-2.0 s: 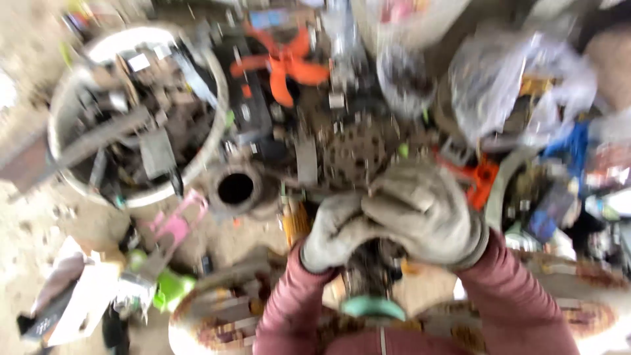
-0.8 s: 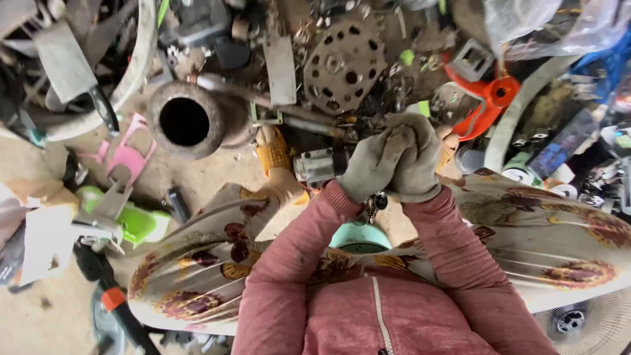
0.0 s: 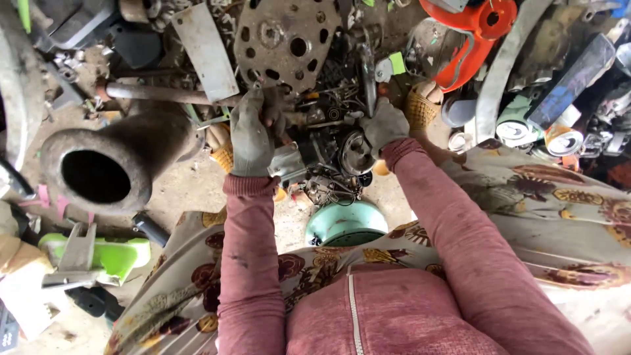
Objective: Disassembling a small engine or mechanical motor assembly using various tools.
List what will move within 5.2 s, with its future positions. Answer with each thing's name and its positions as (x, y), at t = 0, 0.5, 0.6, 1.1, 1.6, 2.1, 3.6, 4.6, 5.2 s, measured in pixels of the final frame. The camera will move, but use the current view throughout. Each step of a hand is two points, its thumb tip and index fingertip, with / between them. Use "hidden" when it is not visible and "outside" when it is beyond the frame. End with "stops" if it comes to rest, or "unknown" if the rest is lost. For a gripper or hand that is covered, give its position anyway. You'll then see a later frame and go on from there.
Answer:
small copper-coloured metal part: (276, 123) (244, 117) (239, 117) (244, 127) (297, 136) (282, 170) (327, 210) (320, 241) (303, 220)
red-handled pliers: hidden (365, 104) (365, 104) (365, 94) (364, 109) (434, 107) (358, 180) (392, 161) (369, 136)
metal hammer: (369, 77) (318, 79) stops
left hand: (253, 92)/(268, 100) (204, 76)/(227, 87) (189, 78)/(212, 87) (213, 97)/(235, 101) (305, 147)/(303, 124) (294, 184)/(317, 171) (340, 216)/(339, 201) (319, 239)/(329, 223) (299, 211)/(294, 189)
right hand: (361, 120)/(378, 112) (377, 75)/(377, 68) (390, 81)/(396, 76) (358, 106)/(381, 81) (376, 130)/(366, 129) (406, 149)/(392, 130) (364, 166)/(374, 163) (371, 187)/(369, 186) (365, 125)/(405, 88)

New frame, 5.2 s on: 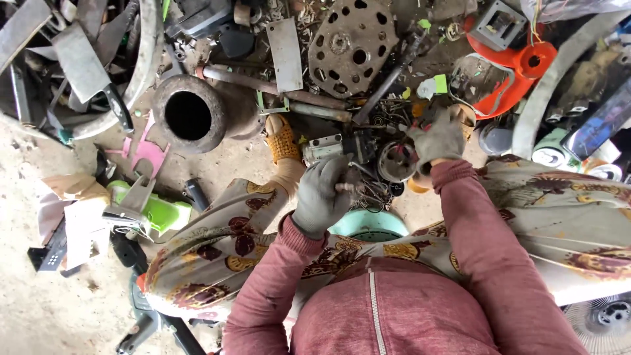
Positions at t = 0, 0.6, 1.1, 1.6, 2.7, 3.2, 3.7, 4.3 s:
small copper-coloured metal part: (347, 186) (361, 121) (339, 84) (330, 85) (331, 86) (328, 93) (325, 96) (328, 91)
red-handled pliers: (412, 148) hidden hidden hidden (377, 131) stops
metal hammer: (391, 77) (391, 77) (391, 77) (391, 77) (408, 64) (337, 80) (335, 78) (331, 50)
left hand: (346, 179)/(347, 157) (364, 129)/(370, 126) (339, 92)/(342, 93) (329, 86)/(327, 95) (325, 90)/(325, 96) (319, 90)/(318, 101) (327, 102)/(326, 95) (311, 95)/(314, 99)
right hand: (411, 135)/(453, 110) (368, 120)/(364, 104) (340, 67)/(339, 63) (334, 74)/(339, 69) (414, 77)/(412, 76) (341, 118)/(361, 102) (350, 113)/(363, 93) (344, 100)/(358, 75)

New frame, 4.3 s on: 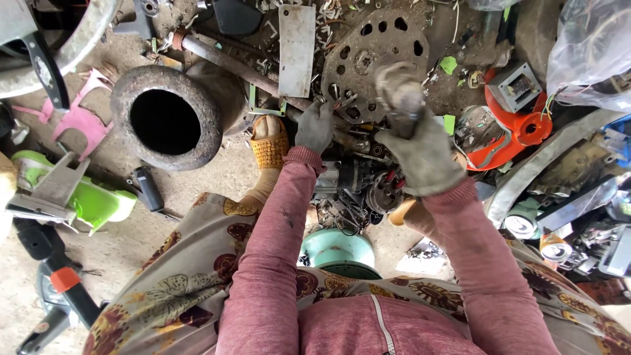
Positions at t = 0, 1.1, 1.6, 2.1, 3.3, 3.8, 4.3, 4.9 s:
metal hammer: (401, 99) (368, 119) (391, 103) (362, 113) (576, 159) (426, 79) (376, 118) (365, 117)
left hand: (326, 102)/(324, 103) (333, 108)/(332, 112) (333, 106)/(334, 107) (331, 105)/(332, 109) (322, 96)/(324, 104) (322, 99)/(318, 102) (322, 106)/(316, 86) (321, 108)/(314, 87)
right hand: (377, 137)/(396, 110) (358, 151)/(377, 138) (371, 144)/(392, 122) (352, 147)/(364, 130) (434, 132)/(473, 115) (417, 128)/(404, 115) (372, 141)/(381, 125) (365, 135)/(374, 124)

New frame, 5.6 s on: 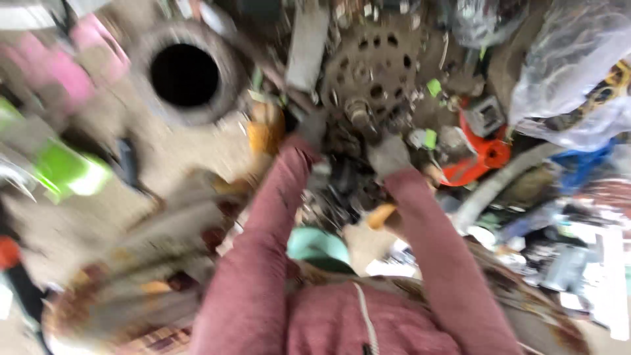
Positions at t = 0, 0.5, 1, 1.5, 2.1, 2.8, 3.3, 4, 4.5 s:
small copper-coloured metal part: hidden (332, 94) (325, 101) (356, 118) (464, 173) (484, 242) (495, 266) (468, 258) (443, 211)
metal hammer: (364, 120) (488, 138) (535, 72) (377, 121) (415, 141) (423, 134) stops
left hand: (336, 105)/(341, 102) (319, 111)/(320, 96) (307, 104)/(308, 103) (321, 86)/(319, 98) (429, 193)/(426, 188) (457, 247)/(453, 237) (475, 289)/(474, 275) (467, 285)/(458, 274) (446, 211)/(440, 222)
right hand: (367, 136)/(373, 126) (400, 106)/(406, 96) (449, 86)/(440, 91) (375, 150)/(381, 140) (457, 126)/(450, 103) (474, 257)/(545, 275) (484, 274)/(558, 272) (451, 264)/(484, 250) (453, 198)/(457, 191)

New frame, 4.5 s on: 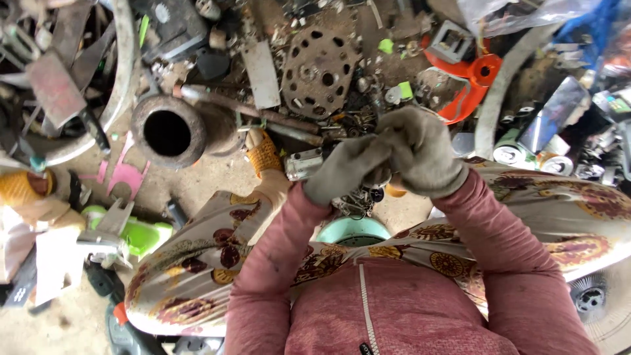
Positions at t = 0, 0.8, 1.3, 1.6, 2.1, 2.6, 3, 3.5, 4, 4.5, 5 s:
small copper-coloured metal part: (383, 151) (373, 126) (371, 135) (373, 142) (381, 158) (379, 166) (387, 166) (382, 144) (347, 126) (335, 101) (340, 99)
metal hammer: (373, 97) (373, 97) (373, 97) (373, 97) (373, 97) (373, 97) (373, 97) (373, 97) (373, 97) (373, 97) (386, 104)
left hand: (386, 150)/(394, 164) (362, 137)/(372, 142) (370, 150)/(357, 148) (368, 157)/(361, 155) (376, 174)/(370, 163) (382, 191)/(367, 165) (376, 181)/(372, 177) (378, 154)/(378, 163) (348, 127)/(346, 128) (333, 99)/(328, 99) (335, 102)/(330, 105)
right hand: (387, 136)/(388, 129) (369, 135)/(368, 113) (371, 152)/(377, 117) (372, 158)/(380, 120) (381, 187)/(390, 144) (386, 190)/(392, 156) (384, 183)/(392, 148) (378, 161)/(376, 128) (356, 119)/(353, 120) (356, 87)/(365, 97) (385, 132)/(395, 122)

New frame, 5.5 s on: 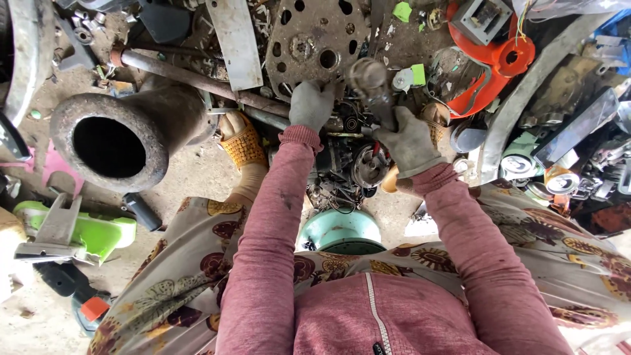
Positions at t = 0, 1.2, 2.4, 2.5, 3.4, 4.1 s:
small copper-coloured metal part: (336, 85) (330, 85) (331, 83) (330, 82) (326, 98) hidden
metal hammer: (375, 93) (439, 94) (559, 137) (496, 141) (403, 73) (370, 68)
left hand: (332, 84)/(328, 89) (325, 92)/(318, 102) (321, 91)/(317, 96) (320, 89)/(316, 92) (315, 97)/(315, 100) (312, 111)/(315, 115)
right hand: (372, 133)/(382, 119) (388, 131)/(393, 123) (407, 99)/(418, 92) (391, 102)/(398, 92) (394, 115)/(395, 105) (359, 107)/(370, 81)

